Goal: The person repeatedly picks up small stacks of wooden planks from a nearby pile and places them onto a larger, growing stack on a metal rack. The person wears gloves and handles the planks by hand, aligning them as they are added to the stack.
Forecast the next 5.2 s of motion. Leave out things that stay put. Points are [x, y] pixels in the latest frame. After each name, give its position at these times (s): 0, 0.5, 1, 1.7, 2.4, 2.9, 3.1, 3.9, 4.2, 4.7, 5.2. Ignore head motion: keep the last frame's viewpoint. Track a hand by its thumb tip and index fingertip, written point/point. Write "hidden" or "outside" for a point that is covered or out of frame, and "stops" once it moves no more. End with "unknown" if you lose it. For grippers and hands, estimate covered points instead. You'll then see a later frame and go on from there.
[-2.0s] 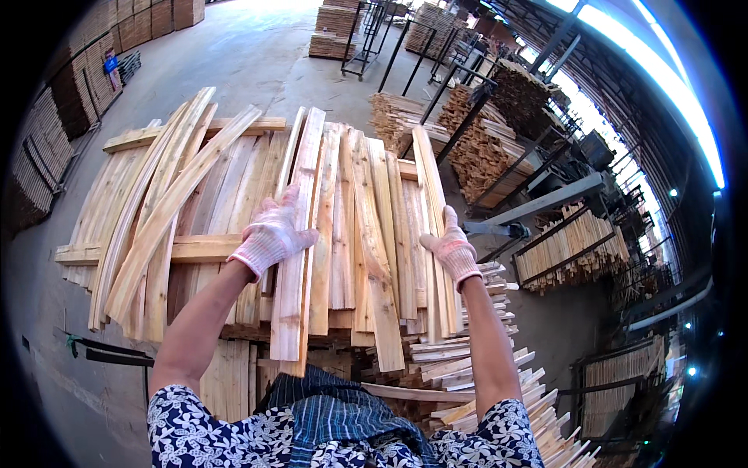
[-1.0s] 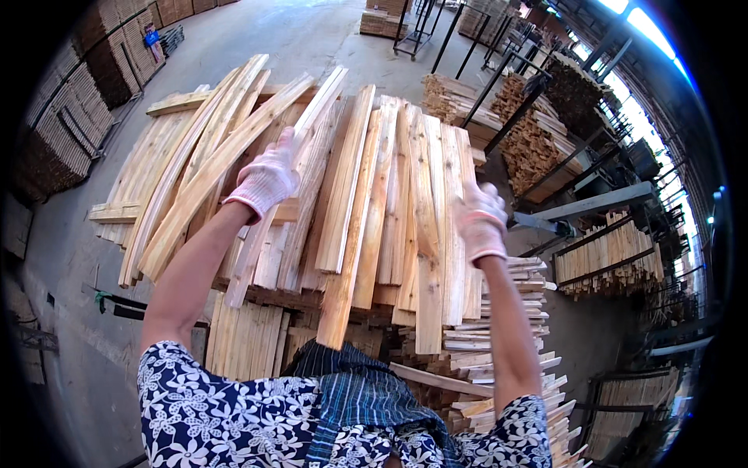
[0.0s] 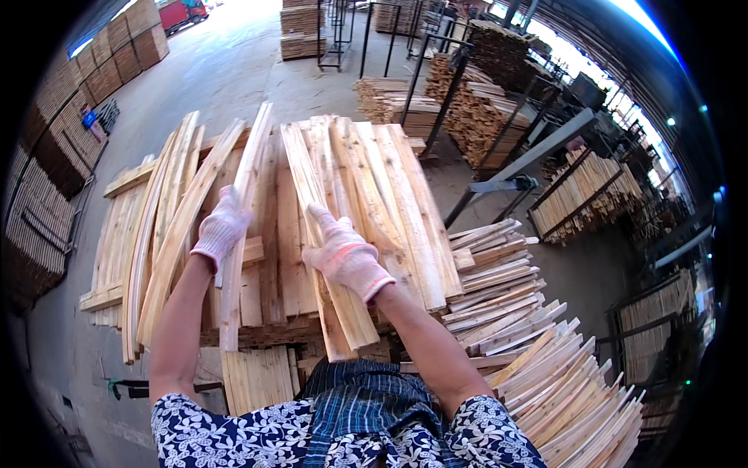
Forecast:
pale pinkish wooden planks: [240, 216] [281, 219] [303, 233] [275, 227] [282, 236] [122, 242] [95, 226] [102, 242] stops
pair of yellowish wooden planks: [321, 234] [460, 198] [431, 223] [429, 195] stops
wooden plank with dark knot: [368, 211] [368, 211] [368, 211] [368, 211] [368, 211] [382, 223] [389, 219] [233, 229] [235, 224] [356, 172] [353, 175]
long tan wooden plank: [185, 222] [185, 222] [185, 222] [185, 222] [185, 222] [185, 222] [185, 222] [185, 222] [206, 260] [343, 179] [348, 178]
small bunch of tan wooden planks: [143, 234] [143, 234] [143, 234] [143, 234] [143, 234] [143, 234] [143, 234] [142, 258] [142, 258] [148, 245] [133, 225]
left hand: [248, 212]/[232, 190] [295, 218]/[277, 190] [324, 236]/[300, 192] [292, 231]/[276, 189] [291, 230]/[273, 204] [128, 247]/[117, 201] [96, 251]/[91, 212] [159, 240]/[141, 223] [157, 236]/[139, 206] [156, 241]/[147, 233] [145, 247]/[131, 224]
right hand: [320, 254]/[325, 212] [450, 214]/[450, 183] [423, 217]/[423, 197] [435, 371]/[430, 366] [514, 311]/[514, 293] [376, 232]/[391, 202] [374, 227]/[388, 200] [198, 202]/[220, 169] [201, 210]/[219, 176] [357, 202]/[330, 155] [361, 187]/[338, 158]

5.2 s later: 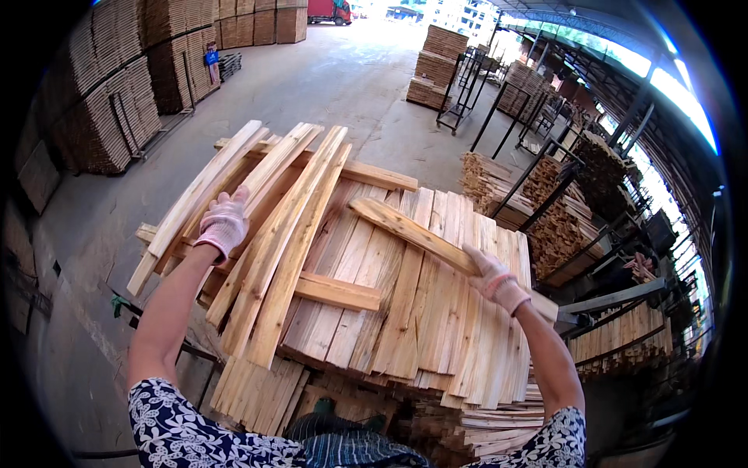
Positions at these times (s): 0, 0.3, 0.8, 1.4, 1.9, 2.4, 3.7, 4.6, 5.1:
wooden plank with dark knot: [453, 255] [447, 226] [445, 221] [443, 208] [439, 203] stops
long tan wooden plank: [453, 260] [445, 233] [441, 229] [439, 216] stops
small bunch of tan wooden planks: [245, 199] [238, 207] [157, 280] [305, 431] [437, 406] [425, 407] [385, 407] [436, 397] [483, 380]
left hand: [245, 224]/[240, 194] [229, 224]/[229, 187] [216, 354]/[197, 319] [332, 437]/[328, 421] [421, 394]/[423, 396] [420, 399]/[424, 400] [399, 394]/[402, 393] [440, 413]/[406, 388] [399, 360]/[419, 329]
right hand: [470, 280]/[464, 246] [470, 232]/[455, 215] [467, 226]/[455, 213] [471, 241]/[462, 211] [504, 281]/[512, 266] [507, 285]/[513, 270] [453, 243]/[442, 222] [499, 397]/[489, 376] [491, 378]/[482, 362]

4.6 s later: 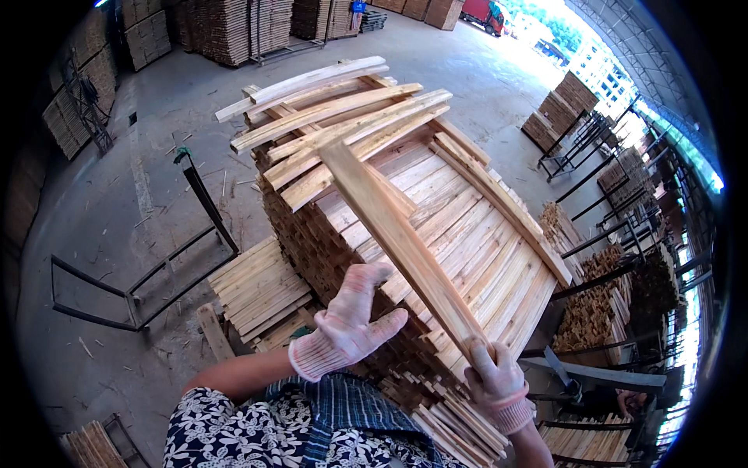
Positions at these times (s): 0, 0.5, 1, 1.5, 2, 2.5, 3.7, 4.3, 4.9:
pale pinkish wooden planks: [306, 82] [306, 82] [306, 82] [306, 82] [306, 82] [306, 82] [309, 55] [328, 72] [306, 84]
small bunch of tan wooden planks: [418, 263] [454, 301] [446, 303] [403, 252] [390, 211] stops
bunch of yellow knotty planks: [356, 140] [356, 140] [356, 140] [355, 136] [366, 162] [405, 140] [509, 310] [490, 253] [490, 253]
flat pale wooden plank: hidden hidden hidden hidden hidden hidden [314, 73] [357, 134] [368, 143]
left hand: [410, 317]/[395, 272] [399, 280]/[431, 261] [377, 258]/[415, 240] [346, 138]/[354, 118] [359, 132]/[364, 116] [387, 134]/[396, 118] [322, 56]/[341, 57] [321, 102]/[337, 84] [303, 99]/[314, 83]
right hand: [467, 374]/[471, 339] [471, 350]/[471, 324] [452, 322]/[447, 305] [442, 323]/[450, 295] [394, 135]/[402, 150] [418, 132]/[407, 134] [514, 316]/[518, 304] [408, 178]/[426, 160] [370, 130]/[397, 116]

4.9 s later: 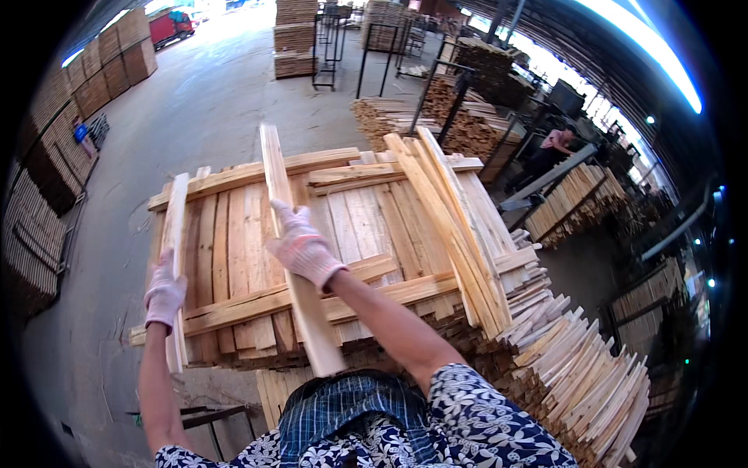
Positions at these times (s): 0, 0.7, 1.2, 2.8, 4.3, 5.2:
pale pinkish wooden planks: [173, 263] [167, 240] hidden hidden hidden hidden
flat pale wooden plank: [294, 252] [450, 226] [463, 247] hidden hidden hidden
large bundle of wooden planks: hidden hidden hidden [520, 324] [503, 350] [488, 360]
left hand: [182, 275]/[171, 250] [227, 257]/[223, 227] [511, 279]/[538, 270] [487, 325]/[480, 333] [497, 358]/[483, 350] [487, 357]/[474, 357]
right hand: [282, 241]/[283, 202] [442, 243]/[456, 213] [459, 235]/[463, 216] [526, 324]/[538, 329] [511, 370]/[493, 369] [501, 374]/[489, 374]

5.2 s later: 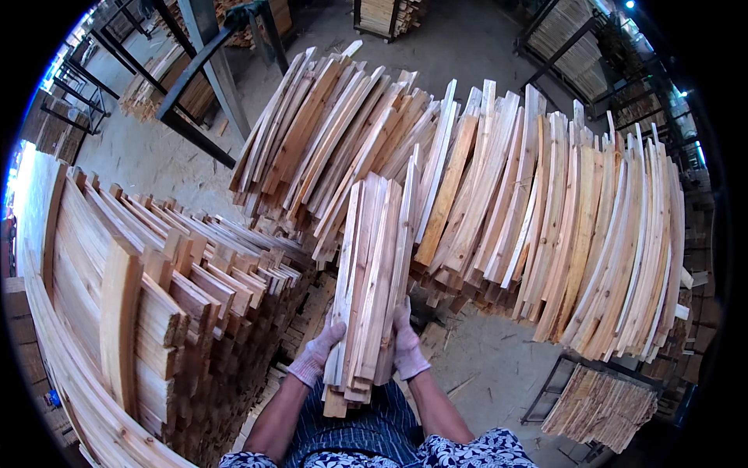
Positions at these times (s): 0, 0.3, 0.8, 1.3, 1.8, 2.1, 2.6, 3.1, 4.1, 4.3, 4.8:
large bundle of wooden planks: [369, 287] [374, 288] [366, 287] [482, 24] hidden outside [107, 467] outside stops
left hand: [341, 324]/[342, 306] [369, 331]/[348, 306] [357, 381]/[329, 317] outside/[306, 447] unknown
right hand: [398, 306]/[392, 297] [409, 298]/[387, 293] [420, 325]/[396, 297] [652, 262]/[575, 195] unknown

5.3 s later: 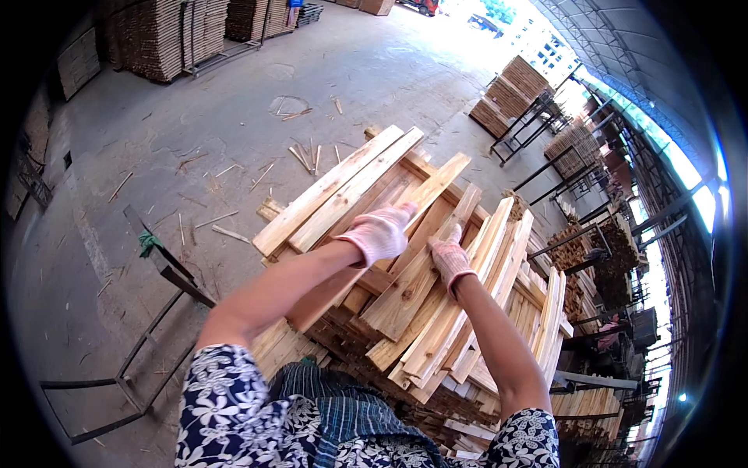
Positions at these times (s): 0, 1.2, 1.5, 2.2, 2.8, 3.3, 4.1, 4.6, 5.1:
orange-tan wooden plank: [380, 238] [292, 159] [305, 185] [374, 206] [369, 202] [369, 202] hidden hidden hidden
brown knotty wooden plank: [423, 260] [361, 204] [354, 210] [379, 205] [379, 205] [379, 205] hidden hidden hidden
pinkish wooden plank: hidden [438, 271] [438, 271] [438, 271] [422, 252] [317, 182] [325, 194] [318, 188] hidden
golden wooden plank: hidden hidden hidden [485, 305] [503, 313] [508, 313] [435, 277] [471, 287] [483, 297]
light orange wooden plank: hidden hidden hidden hidden hidden hidden [415, 248] [415, 241] [345, 196]
left hand: [397, 231]/[403, 212] [315, 143]/[309, 129] [329, 171]/[328, 156] [371, 214]/[381, 189] [432, 256]/[428, 225] [346, 180]/[342, 144] [334, 206]/[343, 178] [421, 257]/[426, 224] [341, 215]/[365, 178]
right hand: [427, 245]/[449, 225] [353, 190]/[383, 200] [339, 199]/[370, 204] [481, 295]/[504, 285] [495, 320]/[520, 309] [502, 320]/[517, 294] [431, 247]/[451, 229] [463, 269]/[493, 251] [486, 268]/[504, 253]

